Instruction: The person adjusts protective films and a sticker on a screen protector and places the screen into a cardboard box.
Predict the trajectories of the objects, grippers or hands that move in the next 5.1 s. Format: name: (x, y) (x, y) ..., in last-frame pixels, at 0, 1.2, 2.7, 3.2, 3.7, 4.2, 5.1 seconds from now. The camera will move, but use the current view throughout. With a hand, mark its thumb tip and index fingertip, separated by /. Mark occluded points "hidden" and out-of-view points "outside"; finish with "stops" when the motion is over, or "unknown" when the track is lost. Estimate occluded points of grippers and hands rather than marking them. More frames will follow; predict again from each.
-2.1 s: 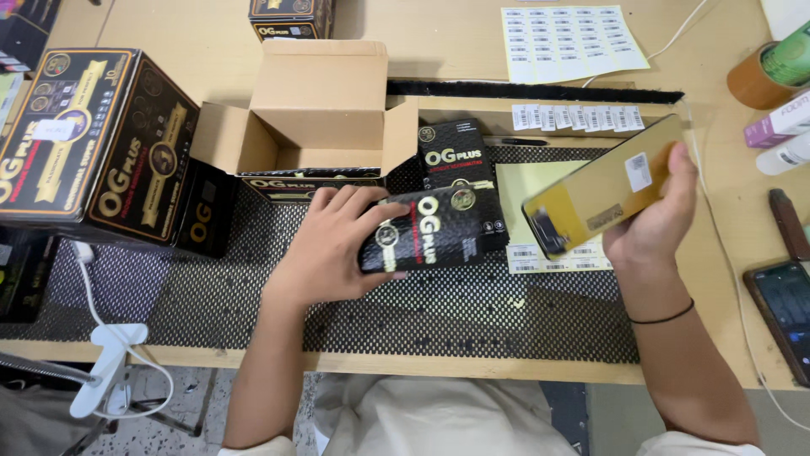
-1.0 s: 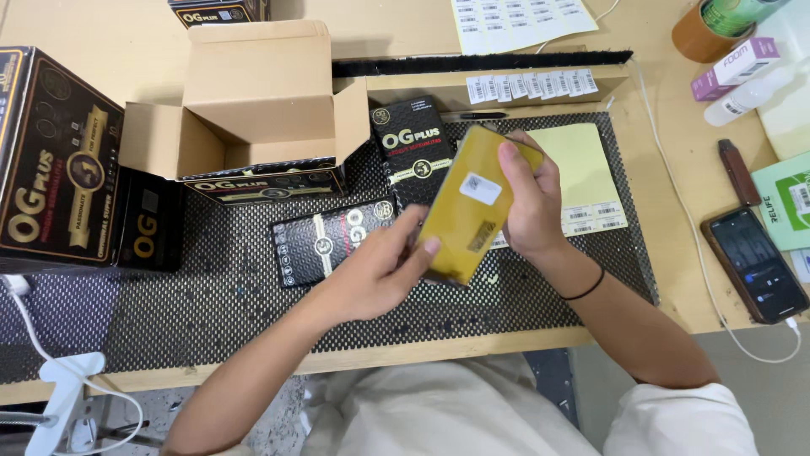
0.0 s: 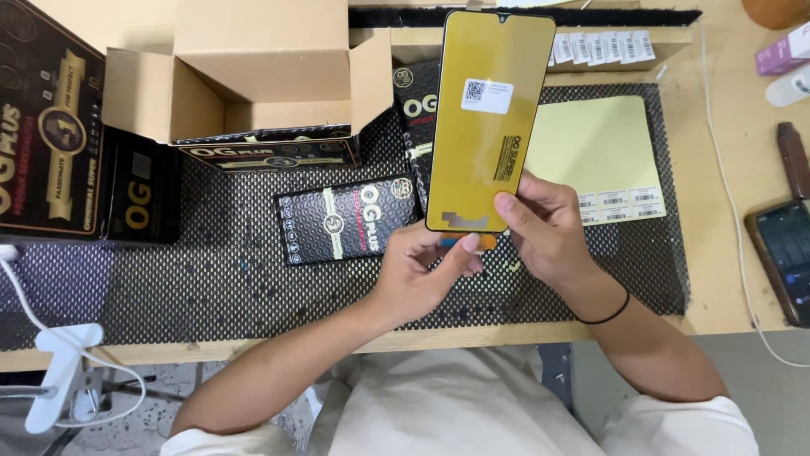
phone screen with gold back: (487, 124) (497, 132) (495, 117) (501, 126) (488, 141) (469, 151) (467, 159)
left hand: (475, 243)/(487, 237) (458, 247)/(472, 277) (469, 249)/(479, 274) (467, 270)/(485, 276) (481, 297)/(415, 223) (459, 255)/(425, 238) (459, 257)/(457, 263)
right hand: (503, 199)/(483, 174) (504, 211)/(484, 202) (507, 198)/(482, 182) (512, 206)/(489, 189) (501, 212)/(473, 194) (483, 248)/(462, 227) (480, 258)/(463, 241)

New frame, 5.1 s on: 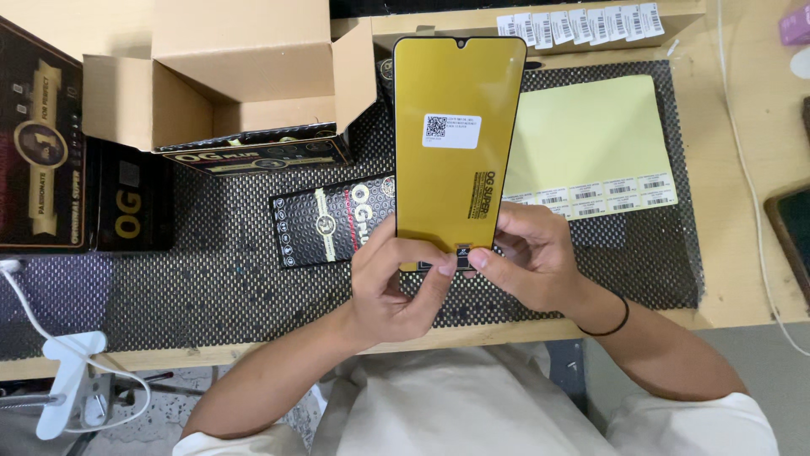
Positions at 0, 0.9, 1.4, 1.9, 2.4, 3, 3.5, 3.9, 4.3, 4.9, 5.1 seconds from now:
phone screen with gold back: (454, 152) (478, 257) (450, 294) (400, 282) (379, 227) (493, 156) (508, 190) (513, 205) (497, 201) (446, 160) (427, 144)
clear OG Plus protective film: hidden hidden hidden hidden (379, 227) (493, 156) (508, 190) (513, 205) (497, 201) (449, 183) (443, 186)
left hand: (448, 257)/(445, 263) (452, 320)/(459, 306) (463, 339)/(458, 307) (370, 290)/(402, 266) (270, 202)/(305, 210) (455, 232)/(443, 213) (481, 266)/(472, 239) (494, 278)/(497, 236) (486, 269)/(482, 228) (460, 236)/(449, 203) (446, 226)/(431, 190)
right hand: (472, 256)/(454, 238) (500, 313)/(496, 325) (475, 322)/(459, 297) (421, 320)/(426, 275) (444, 281)/(443, 267) (590, 102)/(587, 99) (587, 119)/(579, 104) (585, 134)/(583, 119) (551, 147)/(553, 139) (485, 195)/(482, 202) (496, 205)/(498, 212)

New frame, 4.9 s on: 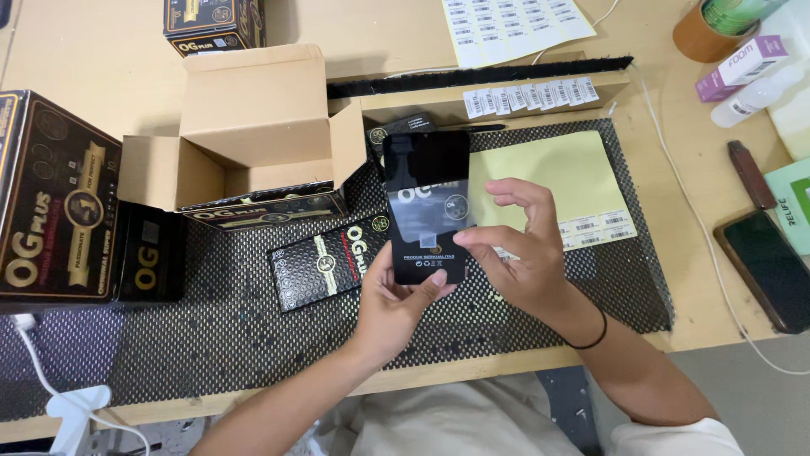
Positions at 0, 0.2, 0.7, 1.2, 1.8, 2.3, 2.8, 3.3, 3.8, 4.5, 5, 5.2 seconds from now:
phone screen with gold back: (428, 208) (410, 195) (385, 174) (394, 173) (420, 186) (418, 183) (405, 172) (364, 161) (351, 155) (379, 163) (373, 161) (388, 166)
clear OG Plus protective film: (430, 225) (425, 228) (462, 242) (493, 244) (510, 272) (503, 279) (457, 268) (384, 321) (392, 320) (430, 284) (393, 326) (412, 317)
left hand: (444, 272)/(433, 244) (431, 263)/(416, 234) (415, 259)/(383, 216) (414, 267)/(373, 204) (425, 281)/(394, 224) (427, 277)/(399, 223) (409, 269)/(379, 211) (399, 261)/(352, 196) (370, 245)/(342, 195) (402, 258)/(368, 200) stops
right hand: (462, 234)/(459, 240) (470, 241)/(472, 247) (544, 223)/(547, 229) (592, 204)/(597, 193) (618, 244)/(629, 246) (620, 272)/(622, 265) (516, 298)/(530, 314) (408, 427)/(396, 433) (467, 432)/(437, 429) (470, 365)/(499, 399) (428, 443)/(416, 444) (455, 411)/(457, 433)

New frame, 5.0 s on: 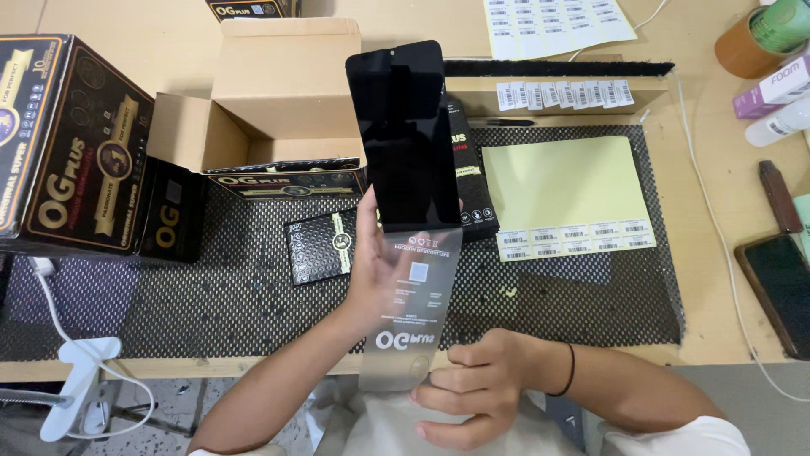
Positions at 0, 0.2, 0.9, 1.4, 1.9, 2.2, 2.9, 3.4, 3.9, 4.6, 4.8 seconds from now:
phone screen with gold back: (408, 139) (422, 146) (471, 182) (467, 179) (469, 178) (468, 179) (471, 182) (478, 189) (426, 149) (453, 165) (469, 173)
clear OG Plus protective film: (410, 307) (431, 299) (508, 227) (484, 186) (485, 179) (485, 178) (482, 181) (478, 189) (426, 149) (453, 165) (469, 173)
left hand: (423, 236)/(392, 178) (422, 239)/(395, 182) (460, 262)/(449, 204) (454, 258)/(441, 201) (455, 257)/(441, 199) (454, 256)/(438, 200) (457, 255)/(446, 203) (461, 260)/(453, 211) (428, 230)/(398, 175) (445, 247)/(431, 189) (450, 253)/(442, 195)
right hand: (436, 424)/(424, 423) (467, 395)/(467, 416) (597, 195)/(669, 179) (547, 101)/(579, 48) (542, 96)/(576, 40) (540, 96)/(572, 40) (531, 96)/(566, 47) (579, 55)/(600, 29) (487, 231)/(489, 234) (504, 192)/(473, 189) (531, 159)/(539, 163)

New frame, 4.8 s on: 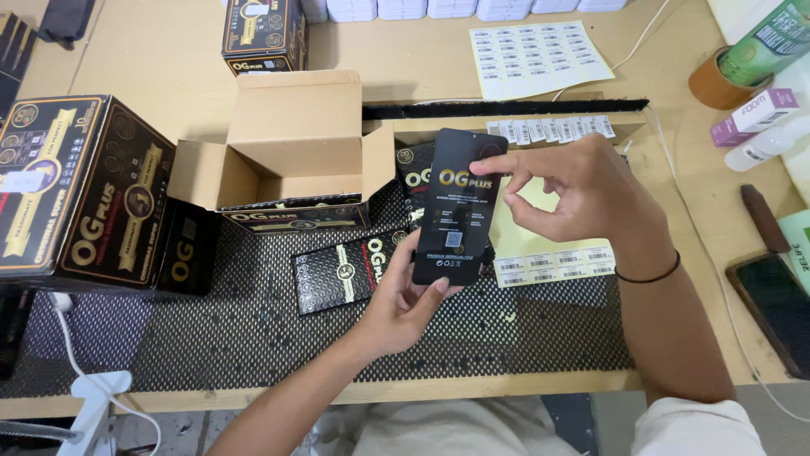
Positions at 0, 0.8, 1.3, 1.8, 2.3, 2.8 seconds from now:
phone screen with gold back: (459, 206) (469, 219) (501, 277) (487, 256) (456, 233) (449, 234)
clear OG Plus protective film: (459, 206) (469, 219) (498, 277) hidden hidden hidden
left hand: (445, 282)/(436, 227) (447, 291)/(445, 234) (457, 324)/(483, 256) (453, 293)/(473, 265) (443, 280)/(440, 238) (440, 277)/(436, 247)
right hand: (515, 193)/(521, 197) (541, 189)/(515, 172) (540, 226)/(541, 235) (487, 231)/(480, 166) (498, 192)/(473, 151) (488, 198)/(465, 155)

